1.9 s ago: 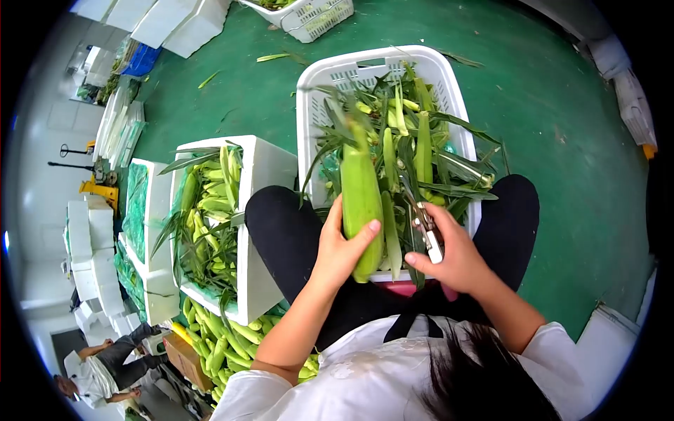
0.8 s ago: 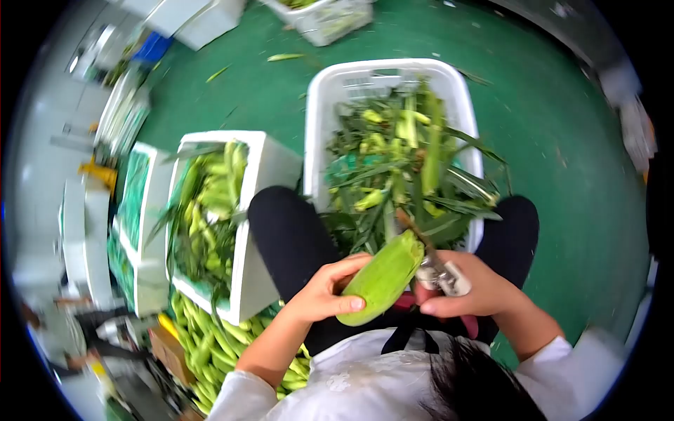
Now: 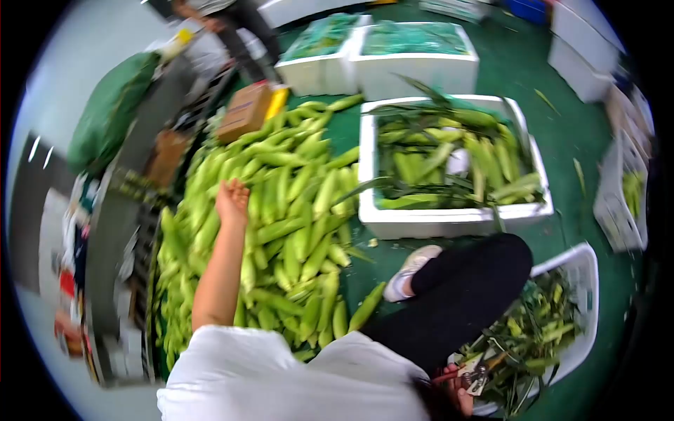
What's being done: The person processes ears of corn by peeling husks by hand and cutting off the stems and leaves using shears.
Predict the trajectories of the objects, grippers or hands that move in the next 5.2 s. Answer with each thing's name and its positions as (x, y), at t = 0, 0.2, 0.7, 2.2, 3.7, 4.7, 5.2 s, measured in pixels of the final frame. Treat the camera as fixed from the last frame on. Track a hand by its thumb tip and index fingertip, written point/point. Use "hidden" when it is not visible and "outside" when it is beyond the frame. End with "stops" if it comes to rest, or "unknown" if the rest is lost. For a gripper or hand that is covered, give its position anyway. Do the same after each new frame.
pruning shears with pink handles: (471, 377) (477, 384) (506, 362) (522, 410) (518, 408) (557, 394) (550, 392)
green ear of corn: (413, 201) (413, 201) (413, 199) (528, 373) (535, 343) (544, 372) (534, 372)
left hand: (224, 185)/(237, 180) (400, 172)/(400, 174) (432, 208)/(427, 194) (529, 379)/(527, 357) (542, 331)/(535, 332) (519, 369)/(550, 360) (519, 378)/(539, 352)
right hand: (471, 375)/(469, 360) (470, 385)/(470, 371) (495, 375)/(493, 355) (510, 415)/(511, 408) (507, 405)/(523, 399) (542, 399)/(547, 385) (542, 385)/(536, 380)

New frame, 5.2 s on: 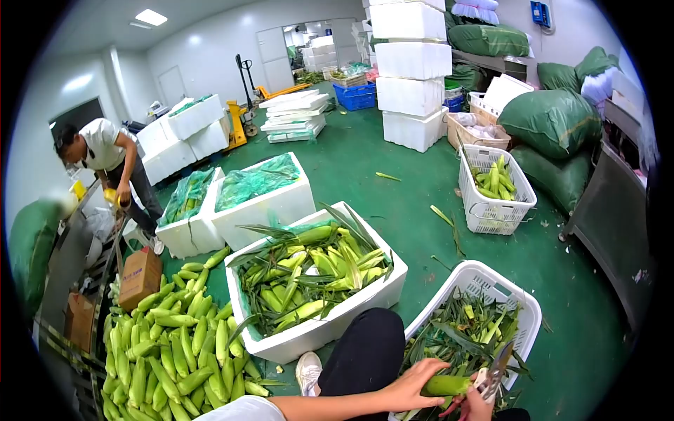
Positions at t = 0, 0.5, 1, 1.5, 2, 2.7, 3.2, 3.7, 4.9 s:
pruning shears with pink handles: (485, 383) (461, 386) (459, 401) (408, 408) outside (459, 389) (487, 409) (501, 408) (474, 413)
green ear of corn: (442, 386) (426, 390) (420, 397) (121, 366) hidden hidden hidden hidden hidden
green ear of corn: (302, 313) (302, 313) (302, 313) (302, 313) (309, 311) (426, 365) (424, 383) (488, 369) (431, 346)
left hand: (441, 397)/(445, 369) (425, 380)/(418, 388) (404, 374)/(417, 403) (135, 366)/(140, 370) (291, 320)/(290, 310) (406, 371)/(413, 368) (430, 370)/(431, 392) (410, 255)/(419, 259) (437, 349)/(436, 340)
right hand: (467, 387)/(460, 387) (440, 391)/(446, 380) (430, 409)/(438, 394) (408, 403)/(397, 398) outside/(425, 417) (441, 403)/(464, 372) (475, 416)/(488, 402) (480, 420)/(482, 403) (463, 420)/(480, 407)

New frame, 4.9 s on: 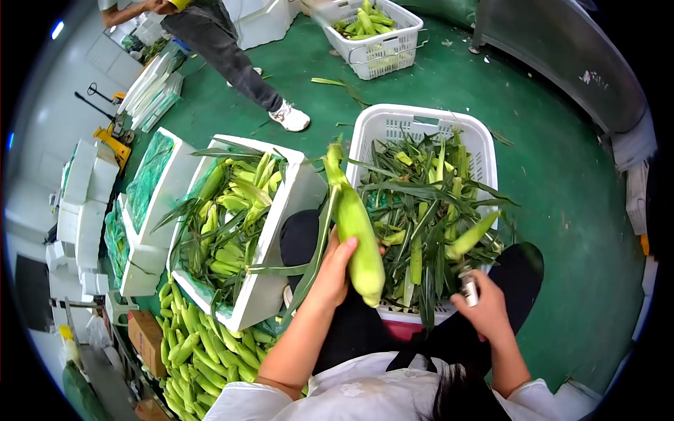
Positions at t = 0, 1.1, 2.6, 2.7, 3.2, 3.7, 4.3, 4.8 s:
pruning shears with pink handles: (467, 284) (477, 274) (484, 257) (483, 258) (476, 262) (485, 295) (412, 291) (411, 302)
green ear of corn: (357, 234) (389, 279) (424, 281) (428, 280) (426, 292) (327, 304) hidden hidden
left hand: (359, 240)/(360, 222) (397, 300)/(397, 260) (406, 290)/(420, 258) (409, 288)/(423, 257) (434, 313)/(436, 276) (314, 336)/(278, 288) (159, 356)/(158, 350) (210, 256)/(196, 249)
right hand: (458, 298)/(470, 273) (462, 297)/(454, 285) (459, 300)/(456, 278) (461, 297)/(458, 278) (450, 292)/(447, 276) (430, 317)/(439, 284) (405, 312)/(397, 303) (405, 314)/(399, 306)

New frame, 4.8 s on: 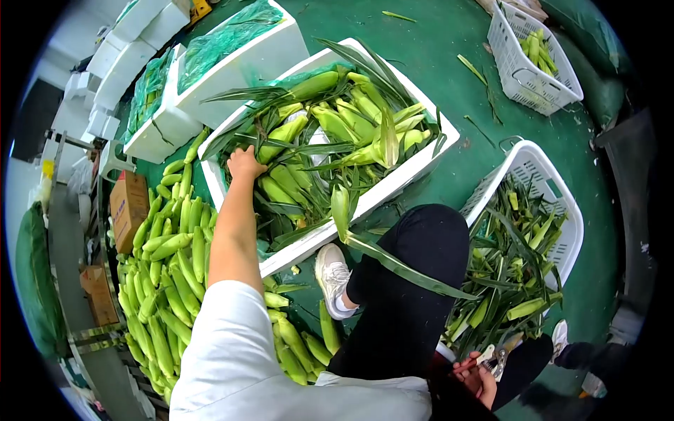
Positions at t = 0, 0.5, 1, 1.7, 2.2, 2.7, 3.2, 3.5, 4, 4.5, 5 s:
pruning shears with pink handles: (492, 359) (509, 341) (521, 344) (542, 356) (516, 365) (521, 375) (472, 374) (404, 400) (520, 398) (469, 362) (485, 374)
green ear of corn: (280, 139) (491, 287) (514, 338) (534, 374) (524, 342) (519, 386) (204, 354) (227, 415) (470, 420) (128, 362) hidden
left hand: (265, 168)/(251, 150) (430, 322)/(448, 261) (470, 364)/(482, 327) (507, 375)/(540, 356) (508, 359)/(512, 323) (504, 384)/(490, 380) (191, 338)/(223, 320) (214, 404)/(255, 378) (463, 414)/(468, 409) (124, 354)/(127, 345) (292, 160)/(294, 158)
right hand: (485, 368)/(474, 354) (485, 363)/(514, 318) (512, 355)/(511, 348) (528, 381)/(533, 349) (498, 388)/(516, 349) (511, 396)/(507, 375) (468, 393)/(458, 356) outside/(381, 386) (504, 414)/(504, 388) (474, 366)/(456, 361) (492, 378)/(481, 363)

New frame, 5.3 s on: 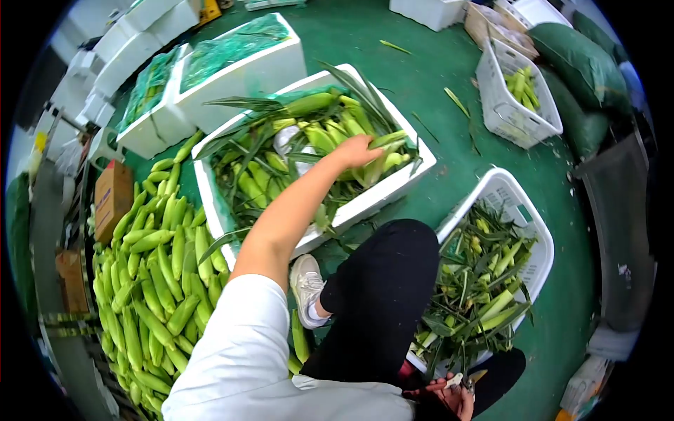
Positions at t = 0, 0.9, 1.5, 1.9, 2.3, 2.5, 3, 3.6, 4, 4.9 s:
pruning shears with pink handles: (461, 384) (502, 363) (512, 374) (489, 373) (493, 375) (484, 384) (477, 384) (472, 394) (503, 370) (528, 376)
green ear of corn: (379, 165) (488, 338) (491, 367) (488, 337) (466, 360) (462, 366) (463, 373) (462, 377) (463, 368) (482, 370)
left hand: (372, 153)/(370, 141) (476, 369)/(489, 336) (493, 354)/(514, 359) (505, 336)/(501, 326) (485, 368)/(485, 348) (483, 374)/(475, 364) (476, 387)/(476, 367) (476, 379)/(465, 387) (466, 388)/(479, 366) (479, 386)/(492, 361)
right hand: (465, 385)/(453, 370) (488, 378)/(496, 359) (506, 384)/(495, 370) (475, 387)/(493, 357) (479, 389)/(498, 358) (473, 397)/(478, 382) (468, 384)/(463, 380) (461, 415)/(462, 386) (489, 383)/(487, 372) (514, 388)/(512, 371)

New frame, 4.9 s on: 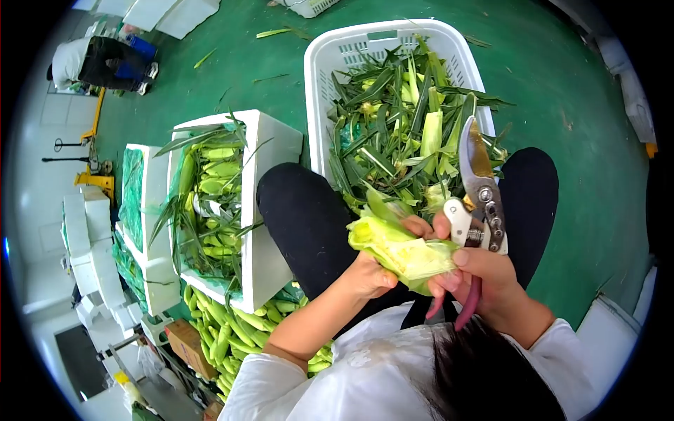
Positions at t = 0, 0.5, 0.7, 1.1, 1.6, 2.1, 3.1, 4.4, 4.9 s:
pruning shears with pink handles: (479, 216) (347, 243) (338, 254) (366, 258) (392, 249) (419, 239) (486, 143) (413, 260) (438, 247)
white plastic basket of husks: (400, 128) (400, 128) (400, 128) (400, 128) (400, 128) (400, 128) (388, 168) stops
green ear of corn: (405, 250) (282, 279) (242, 395) hidden hidden hidden hidden hidden hidden
green ear of corn: hidden hidden (199, 201) (199, 201) (199, 188) (172, 122) (413, 245) (355, 244) (381, 250)
left hand: (390, 284)/(419, 226) (284, 317)/(277, 290) (237, 398)/(244, 392) (190, 303)/(187, 298) (196, 177)/(189, 187) (212, 149)/(200, 132) (410, 267)/(388, 248) (357, 242)/(357, 215) (379, 282)/(365, 235)
right hand: (456, 255)/(436, 230) (347, 272)/(326, 245) (342, 271)/(329, 257) (375, 274)/(363, 265) (394, 236)/(385, 237) (412, 253)/(405, 239) (478, 152)/(497, 140) (402, 300)/(404, 239) (430, 281)/(422, 245)

